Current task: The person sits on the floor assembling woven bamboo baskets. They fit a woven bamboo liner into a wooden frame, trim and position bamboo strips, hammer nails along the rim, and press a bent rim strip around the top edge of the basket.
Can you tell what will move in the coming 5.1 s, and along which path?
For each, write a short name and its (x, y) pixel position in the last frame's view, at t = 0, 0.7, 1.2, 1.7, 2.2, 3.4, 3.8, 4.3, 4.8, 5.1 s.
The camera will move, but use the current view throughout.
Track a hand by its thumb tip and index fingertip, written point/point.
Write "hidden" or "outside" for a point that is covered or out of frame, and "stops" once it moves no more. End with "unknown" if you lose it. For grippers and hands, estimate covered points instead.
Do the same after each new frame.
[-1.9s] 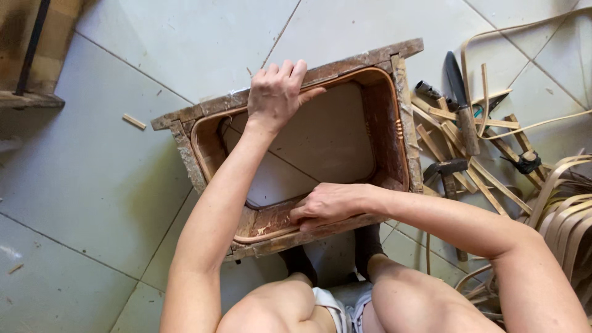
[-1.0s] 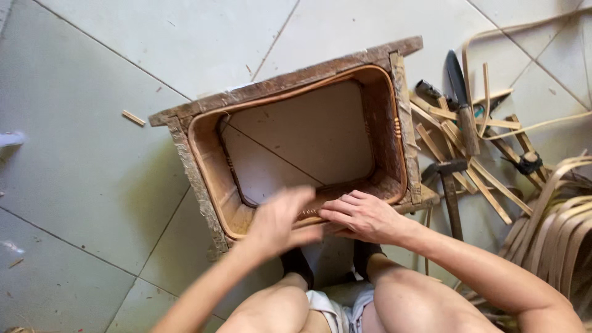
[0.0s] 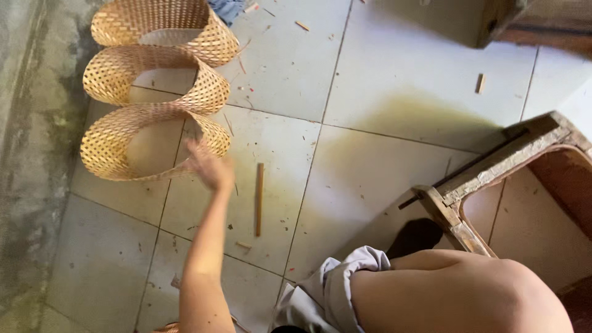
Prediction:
woven bamboo liner loop: (154, 142) (253, 163) (339, 96) outside outside outside outside outside (552, 287) (546, 282)
left hand: (228, 153)/(199, 136) (285, 205)/(280, 176) (333, 175)/(345, 166) (485, 288)/(506, 301) (559, 272)/outside (557, 93)/(552, 35) (494, 172)/(500, 140) (496, 226)/(489, 189) (473, 192)/(438, 173) (480, 227)/(457, 185)
right hand: (453, 250)/(448, 238) (454, 262)/(443, 253) (540, 322)/(528, 307) outside outside outside (562, 299)/(565, 280) (560, 306)/(555, 288) (502, 262)/(501, 264) (494, 246)/(492, 250)

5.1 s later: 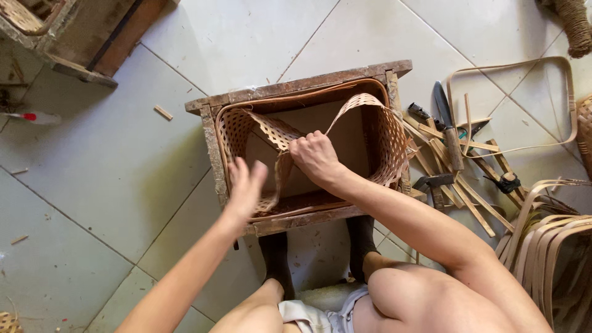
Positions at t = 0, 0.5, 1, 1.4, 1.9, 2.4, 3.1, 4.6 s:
left hand: (265, 166)/(236, 154) (290, 154)/(291, 147) (292, 153)/(293, 150) (304, 152)/(302, 149) (332, 184)/(324, 174) (245, 127)/(223, 83) (231, 120)/(220, 92) (305, 150)/(305, 124)
right hand: (303, 148)/(305, 151) (306, 157)/(301, 142) (400, 150)/(410, 123) (373, 138)/(374, 121) (376, 139)/(385, 117) (322, 144)/(313, 116) (313, 130)/(312, 126) (388, 99)/(389, 55)

